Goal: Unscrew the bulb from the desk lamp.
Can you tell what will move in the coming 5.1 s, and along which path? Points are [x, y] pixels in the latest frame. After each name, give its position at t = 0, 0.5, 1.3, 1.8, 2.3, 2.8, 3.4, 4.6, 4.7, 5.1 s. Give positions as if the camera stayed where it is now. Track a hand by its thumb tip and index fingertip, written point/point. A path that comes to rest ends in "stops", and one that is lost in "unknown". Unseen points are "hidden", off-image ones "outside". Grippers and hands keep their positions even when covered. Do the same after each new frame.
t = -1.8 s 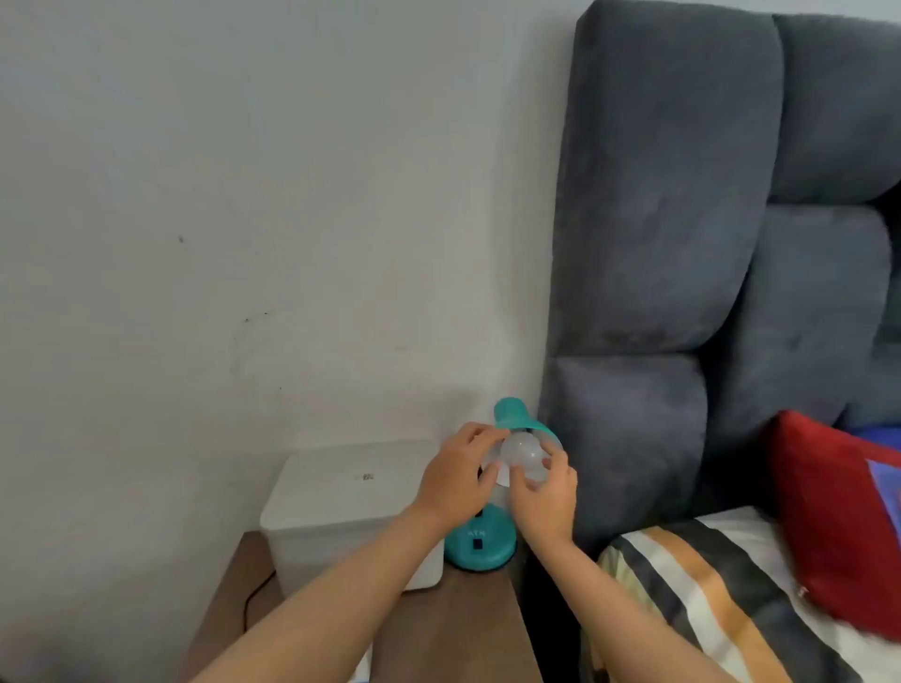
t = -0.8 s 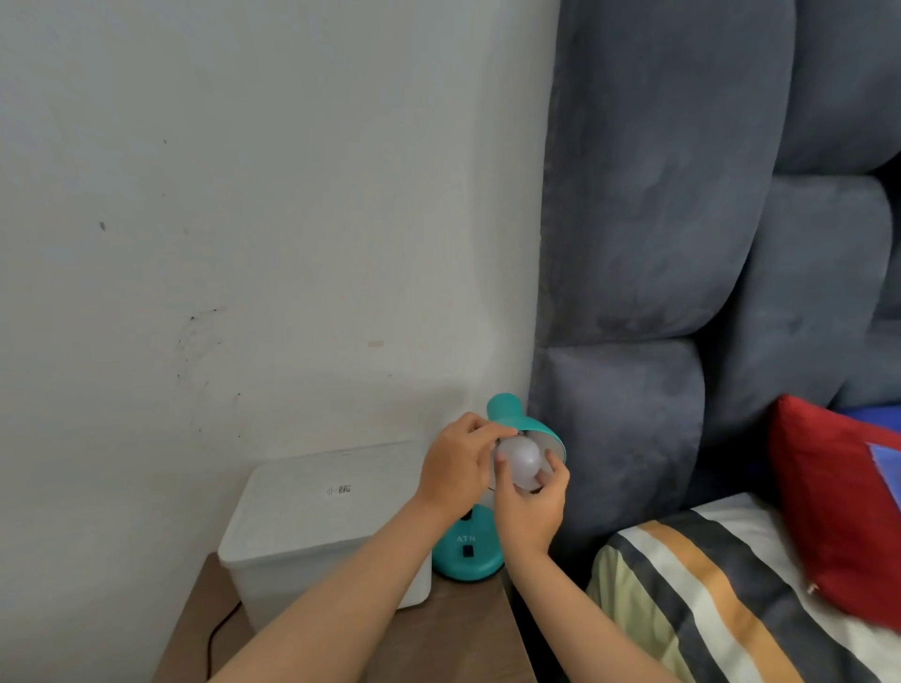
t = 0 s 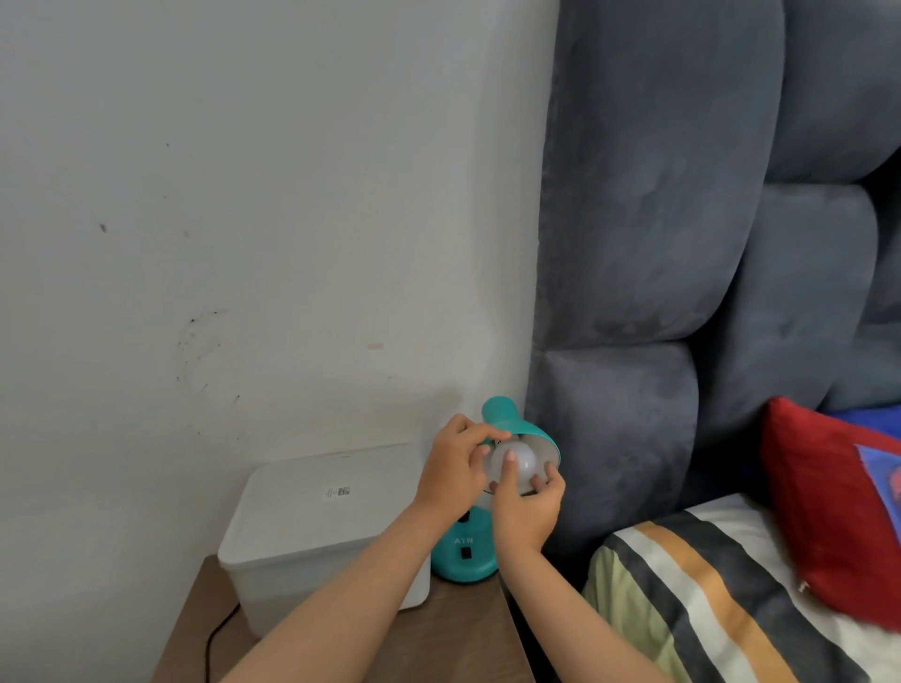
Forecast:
right hand: [505, 449]/[541, 455] [506, 452]/[533, 459] [509, 452]/[542, 459] [499, 466]/[533, 458] [496, 472]/[532, 453] [495, 468]/[540, 456] [504, 462]/[534, 456] [505, 463]/[535, 455] [504, 463]/[537, 456] [499, 479]/[532, 457]

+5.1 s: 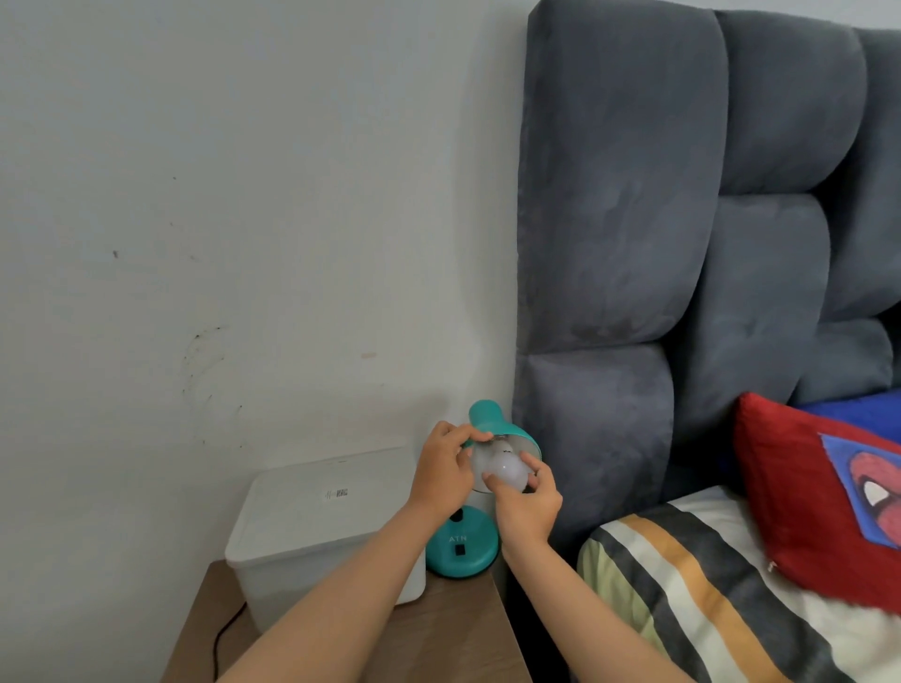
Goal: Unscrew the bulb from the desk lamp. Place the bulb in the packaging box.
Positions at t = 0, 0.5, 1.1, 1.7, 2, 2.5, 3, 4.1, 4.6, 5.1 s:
white light bulb (old): [507, 466] [472, 548] [374, 671] [401, 656] [414, 649] stops
white light bulb (new): hidden hidden hidden hidden hidden hidden [302, 650] [283, 630] outside outside
blue and white bulb packaging box: hidden [321, 678] [309, 665] [304, 666] [295, 675] [293, 678] [293, 679] [291, 682] outside outside
left hand: [467, 450]/[490, 438] [383, 541]/[394, 520] [325, 649]/[300, 621] [316, 654]/[292, 631] [308, 664]/[280, 620] [301, 667]/[279, 626] [304, 677]/[282, 595] outside/[280, 600] outside/[278, 612] outside/[275, 617]
right hand: [486, 475]/[516, 454] [450, 558]/[486, 543] [357, 669]/[388, 664] [327, 655]/[337, 623] [325, 657]/[329, 609] [324, 656]/[333, 610] [319, 657]/[332, 590] [287, 618]/[319, 582] [314, 603]/[333, 585] [306, 630]/[309, 611]

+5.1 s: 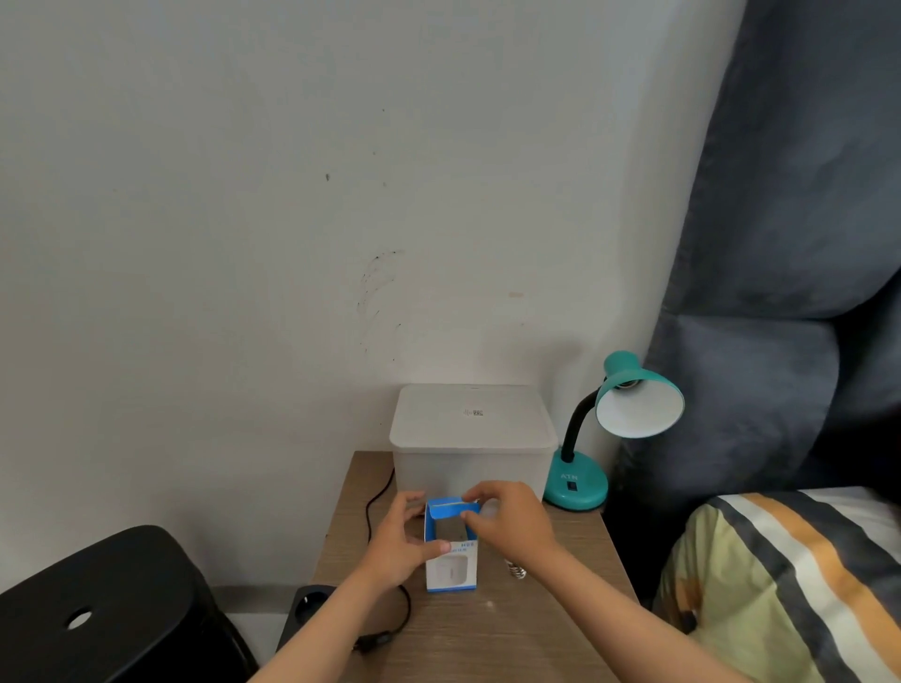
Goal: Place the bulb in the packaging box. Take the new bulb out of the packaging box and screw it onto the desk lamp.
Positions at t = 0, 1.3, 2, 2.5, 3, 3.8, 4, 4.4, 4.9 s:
white light bulb (new): [514, 565] [514, 565] [649, 468] [673, 409] [659, 396] stops
blue and white bulb packaging box: [450, 546] [454, 545] [458, 502] stops
left hand: [452, 548]/[429, 495] [453, 543]/[443, 509] [549, 475]/[542, 443] [624, 396]/[637, 377] [621, 384]/[639, 376] stops
right hand: [462, 508]/[461, 495] [471, 529]/[466, 515] [624, 480]/[638, 452] [637, 434]/[669, 408] [629, 412]/[654, 393] [626, 410]/[657, 403] [628, 411]/[661, 405] [637, 401]/[655, 409] [632, 401]/[667, 404]

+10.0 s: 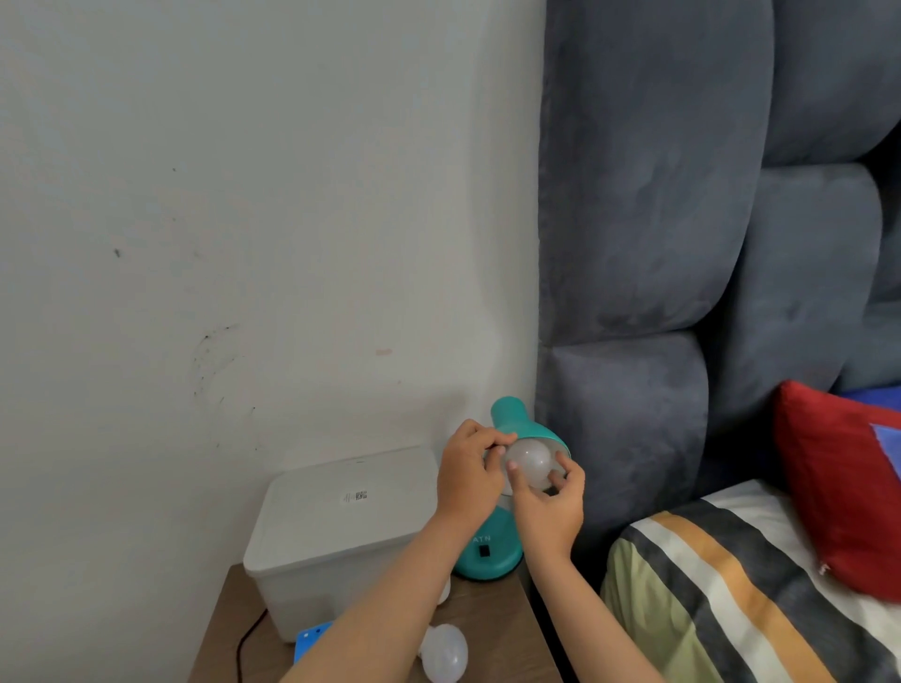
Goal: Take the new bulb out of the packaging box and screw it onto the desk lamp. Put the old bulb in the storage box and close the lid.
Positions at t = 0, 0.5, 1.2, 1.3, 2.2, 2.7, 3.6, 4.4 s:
left hand: [501, 445]/[516, 436] [501, 444]/[516, 435] [501, 444]/[516, 435] [501, 444]/[515, 434] [501, 443]/[516, 434] [501, 443]/[514, 433] [449, 479]/[454, 454] [321, 550]/[273, 516]
right hand: [514, 465]/[551, 452] [509, 470]/[545, 450] [509, 465]/[550, 451] [513, 463]/[547, 455] [512, 460]/[548, 451] [509, 464]/[544, 451] [494, 496]/[506, 488] [380, 539]/[421, 488]

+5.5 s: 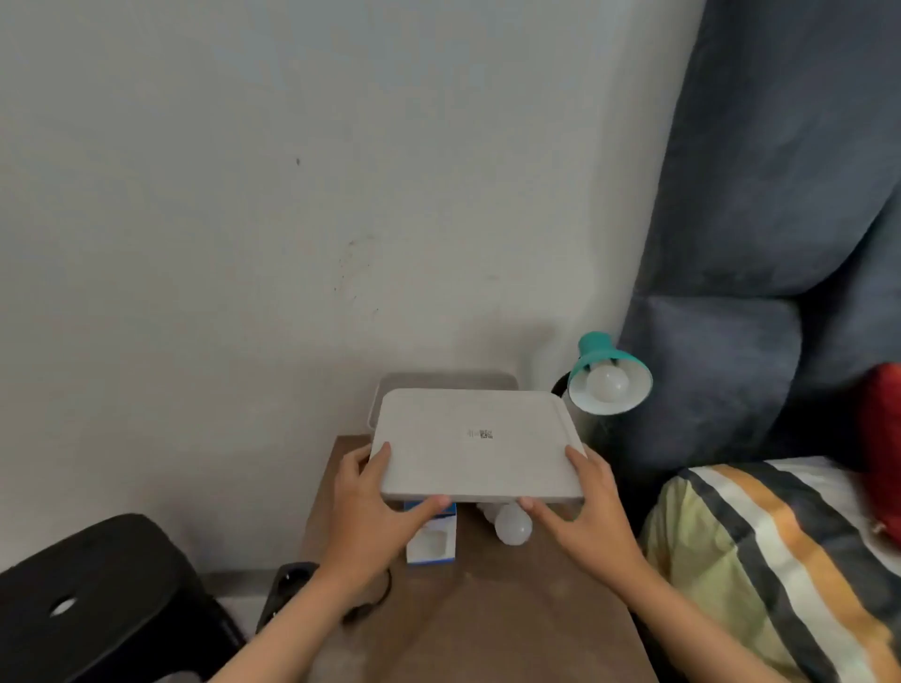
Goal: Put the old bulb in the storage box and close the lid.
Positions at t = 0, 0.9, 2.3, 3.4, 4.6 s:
white light bulb (old): [510, 522] [510, 522] [484, 394] [467, 398] [467, 398]
white storage box lid: [479, 442] [475, 662] [479, 647] [479, 647] [475, 533]
left hand: [449, 500]/[389, 440] outside/[381, 638] [434, 421]/[365, 407] [435, 452]/[387, 438] [450, 596]/[396, 540]
right hand: [517, 501]/[563, 444] outside/[556, 630] [479, 404]/[489, 375] [493, 497]/[505, 463] [527, 568]/[548, 522]

